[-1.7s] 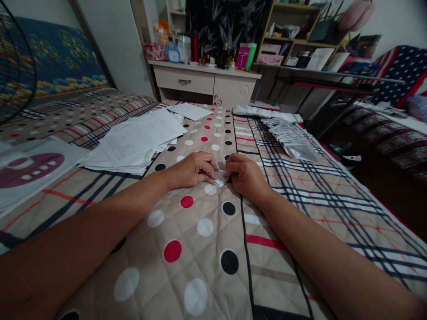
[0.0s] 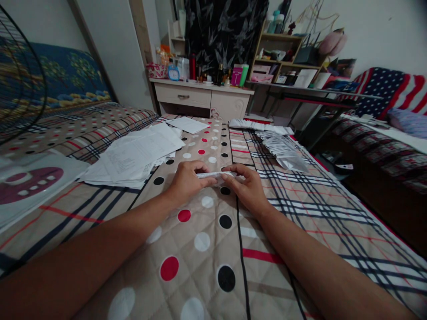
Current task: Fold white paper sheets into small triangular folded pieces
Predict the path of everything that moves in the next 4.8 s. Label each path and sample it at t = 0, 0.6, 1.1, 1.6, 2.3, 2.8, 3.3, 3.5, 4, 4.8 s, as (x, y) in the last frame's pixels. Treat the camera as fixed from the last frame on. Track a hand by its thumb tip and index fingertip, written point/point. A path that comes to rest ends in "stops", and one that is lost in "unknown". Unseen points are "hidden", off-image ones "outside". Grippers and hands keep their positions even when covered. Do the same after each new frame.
small folded white paper: (215, 175) (215, 175) (215, 178) (213, 176) (214, 177) (214, 179) (221, 183) (221, 183) (223, 179) (221, 170)
left hand: (218, 180)/(210, 178) (217, 181)/(209, 177) (217, 183)/(210, 180) (216, 181)/(207, 178) (225, 180)/(216, 180) (221, 177)/(217, 183) (223, 175)/(216, 175) (221, 170)/(213, 174) (213, 174)/(221, 168) (221, 176)/(215, 180)
right hand: (223, 175)/(223, 173) (221, 177)/(224, 175) (221, 178)/(224, 179) (224, 174)/(223, 174) (223, 176)/(221, 181) (223, 180)/(219, 185) (224, 176)/(224, 180) (223, 175)/(224, 180) (225, 171)/(227, 178) (229, 165)/(230, 179)

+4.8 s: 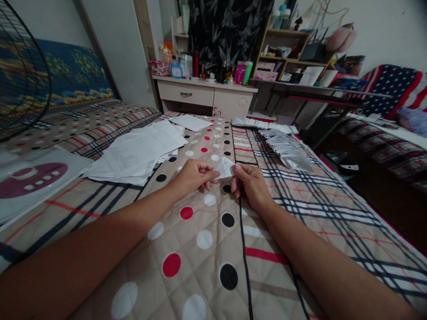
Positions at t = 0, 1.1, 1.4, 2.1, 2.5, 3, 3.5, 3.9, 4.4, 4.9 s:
small folded white paper: (224, 168) (222, 160) (220, 159) (209, 168) (211, 182) (218, 179) (227, 178) (223, 171) stops
left hand: (224, 174)/(217, 179) (207, 151)/(204, 161) (222, 166)/(217, 146) (215, 173)/(218, 163) (212, 181)/(217, 181) (221, 166)/(216, 185) (228, 196)/(229, 177) (226, 182)/(214, 175) (223, 173)/(209, 169) (224, 174)/(215, 169)
right hand: (232, 164)/(233, 178) (229, 170)/(233, 187) (228, 169)/(234, 189) (218, 174)/(224, 196) (211, 177)/(217, 183) (224, 176)/(232, 189) (232, 174)/(233, 186) (229, 174)/(231, 188) (222, 173)/(223, 188) (220, 174)/(223, 185)

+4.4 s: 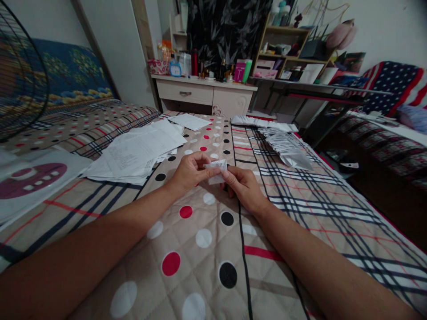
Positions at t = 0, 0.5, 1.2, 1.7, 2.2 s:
small folded white paper: (217, 172) (219, 171) (216, 176) (216, 177) (214, 181)
left hand: (222, 171)/(208, 168) (223, 173)/(215, 168) (221, 167)/(215, 171) (222, 167)/(220, 163) (224, 172)/(222, 171)

